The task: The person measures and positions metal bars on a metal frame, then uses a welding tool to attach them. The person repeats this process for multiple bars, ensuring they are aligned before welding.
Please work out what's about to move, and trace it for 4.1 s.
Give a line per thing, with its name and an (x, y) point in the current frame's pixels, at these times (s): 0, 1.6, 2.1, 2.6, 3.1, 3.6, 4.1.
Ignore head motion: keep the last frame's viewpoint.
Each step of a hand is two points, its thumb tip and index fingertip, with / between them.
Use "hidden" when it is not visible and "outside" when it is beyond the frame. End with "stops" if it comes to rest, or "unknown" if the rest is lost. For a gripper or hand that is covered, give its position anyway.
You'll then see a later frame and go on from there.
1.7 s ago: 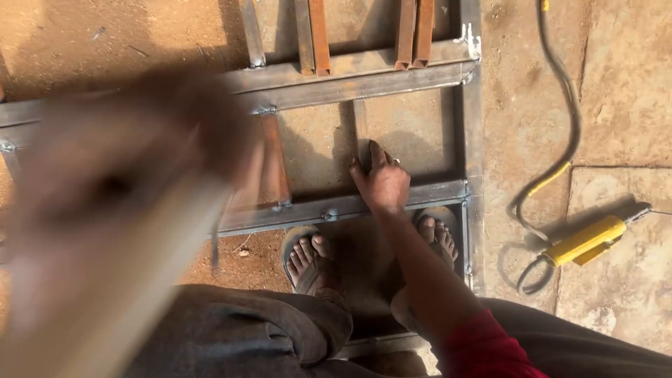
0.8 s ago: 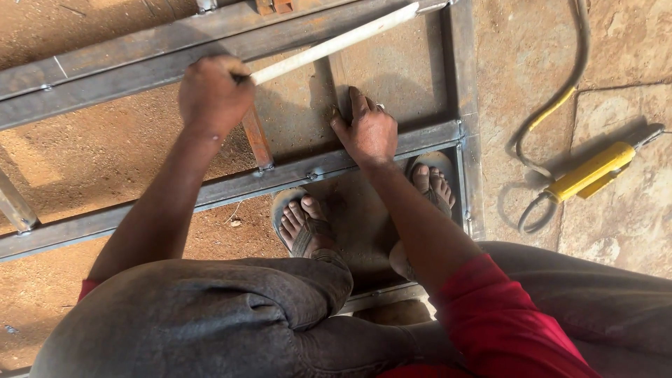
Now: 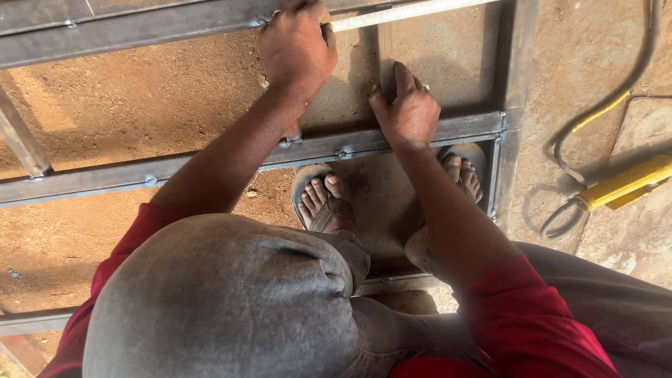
blue tape measure: (313, 21) (173, 48) (177, 51) (181, 54) (184, 55) stops
short grey metal bar: (387, 68) (392, 64) (393, 59) (394, 59) stops
left hand: (324, 27)/(320, 16) (185, 49)/(179, 35) unknown
right hand: (374, 92)/(398, 65) (378, 89)/(402, 62) (381, 89)/(401, 62) (384, 89)/(401, 62) (385, 87)/(400, 63) (391, 83)/(402, 59) (388, 82)/(401, 58)

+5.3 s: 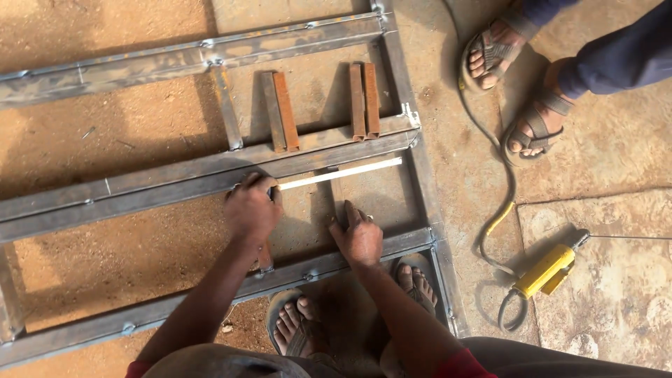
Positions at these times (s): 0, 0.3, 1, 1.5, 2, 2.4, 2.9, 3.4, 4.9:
blue tape measure: (268, 193) (279, 184) (284, 186) (194, 209) (182, 214) (186, 214) (189, 213) (190, 214) (288, 179)
left hand: (279, 191)/(272, 182) (289, 185)/(280, 175) (290, 183)/(284, 176) (206, 204)/(203, 201) (192, 207)/(190, 204) (193, 208)/(192, 206) (195, 208)/(193, 207) (196, 209)/(194, 209) (291, 179)/(284, 174)

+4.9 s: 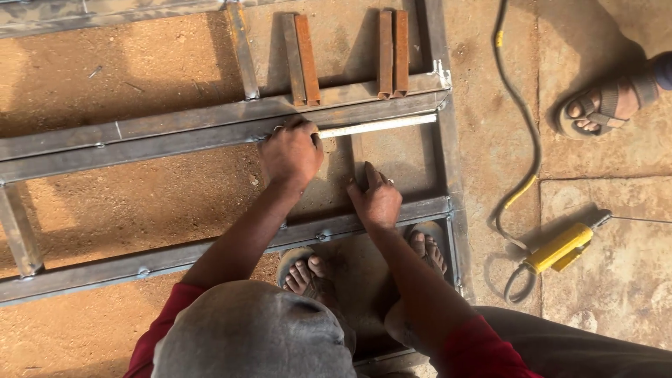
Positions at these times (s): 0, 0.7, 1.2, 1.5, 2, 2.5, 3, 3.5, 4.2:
blue tape measure: (312, 138) (281, 145) (201, 168) (205, 167) (209, 165) (210, 173) hidden hidden (307, 195)
short grey metal bar: (359, 172) (359, 167) (356, 170) (356, 170) (358, 168) (357, 169) (353, 154) (349, 170) (355, 166)
left hand: (315, 137)/(308, 132) (290, 142)/(289, 138) (209, 158)/(210, 158) (213, 159)/(212, 158) (214, 158)/(213, 159) (231, 164)/(215, 154) (337, 204)/(335, 190) (350, 129)/(339, 140) (350, 123)/(344, 129)

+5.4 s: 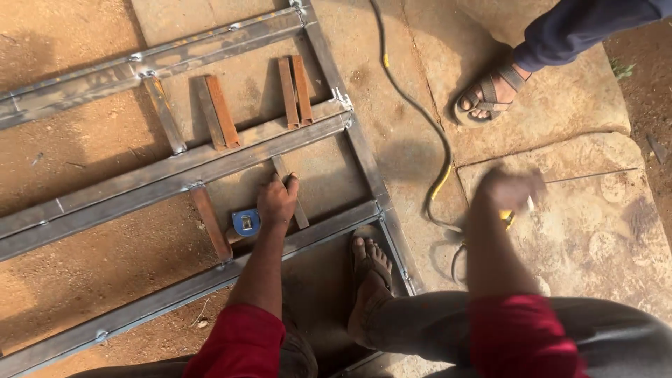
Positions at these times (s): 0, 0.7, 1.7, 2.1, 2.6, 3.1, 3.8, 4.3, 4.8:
yellow welding electrode holder: (507, 216) (453, 191) (370, 237) (370, 239) (370, 239) (379, 236) (367, 244) stops
left hand: (298, 179)/(286, 190) (301, 178)/(288, 183) (303, 180)/(293, 186) (304, 181)/(293, 186) (301, 180)/(292, 185) (306, 178)/(296, 181) (302, 179)/(292, 185) stops
right hand: (510, 163)/(521, 161) (431, 193)/(445, 176) (342, 275)/(360, 231) (342, 275)/(362, 230) (341, 275)/(362, 230) (355, 259)/(367, 233) (341, 279)/(363, 232) stops

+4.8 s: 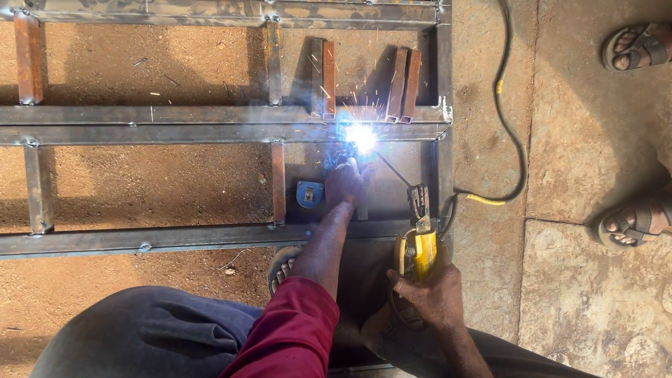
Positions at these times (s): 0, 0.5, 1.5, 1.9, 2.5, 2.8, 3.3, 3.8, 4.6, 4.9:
blue tape measure: (309, 194) (309, 194) (309, 194) (309, 194) (305, 179) (352, 197) (337, 200) (338, 199) (351, 198) (353, 198)
yellow welding electrode holder: (423, 252) (435, 251) (513, 213) (478, 203) (486, 204) (481, 204) stops
short grey metal bar: (363, 183) (363, 180) (364, 171) (360, 168) (360, 168) (360, 168) (360, 168) (360, 168) (362, 161) (362, 159)
left hand: (371, 166)/(354, 169) (370, 166)/(356, 165) (372, 189)/(356, 180) (360, 209)/(340, 181) (322, 177)/(308, 159) (347, 182)/(339, 169) (330, 189)/(324, 182) (326, 189)/(321, 182) (339, 183)/(334, 180) (340, 183)/(337, 181)
right hand: (389, 276)/(421, 241) (398, 267)/(429, 234) (516, 242)/(526, 214) (470, 224)/(497, 201) (480, 214)/(495, 214) (385, 199)/(387, 189) (431, 189)/(443, 182) (385, 217)/(386, 211) (355, 203)/(369, 200) (351, 200)/(367, 201)

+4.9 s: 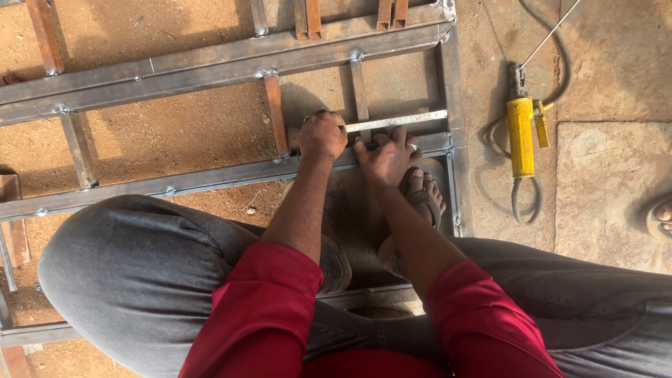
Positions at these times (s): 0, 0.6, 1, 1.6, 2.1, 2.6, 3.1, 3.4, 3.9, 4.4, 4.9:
blue tape measure: (338, 129) (282, 118) (247, 143) (250, 143) (250, 144) (253, 145) (261, 126) (334, 123) (334, 124) stops
yellow welding electrode holder: (521, 136) (521, 136) (521, 136) (521, 136) (521, 136) (521, 136) (521, 136) (521, 136) (521, 136) (516, 119) (547, 175)
short grey metal bar: (361, 100) (357, 101) (352, 99) (345, 94) (350, 96) (355, 95) stops
left hand: (344, 129)/(342, 128) (293, 116)/(270, 95) (257, 142)/(258, 138) (263, 141)/(264, 138) (260, 142)/(264, 139) (258, 146)/(264, 141) (293, 129)/(276, 111) (353, 118)/(345, 114) (356, 112)/(350, 112) (354, 108)/(351, 110) (354, 111)/(349, 117)
right hand: (356, 144)/(374, 144) (353, 144)/(372, 139) (354, 146)/(366, 138) (349, 127)/(342, 124) (349, 135)/(364, 121) (354, 137)/(362, 129) (355, 141)/(367, 131) (354, 143)/(368, 128) (491, 95)/(527, 101) (497, 131)/(525, 121) (536, 191)/(556, 159)

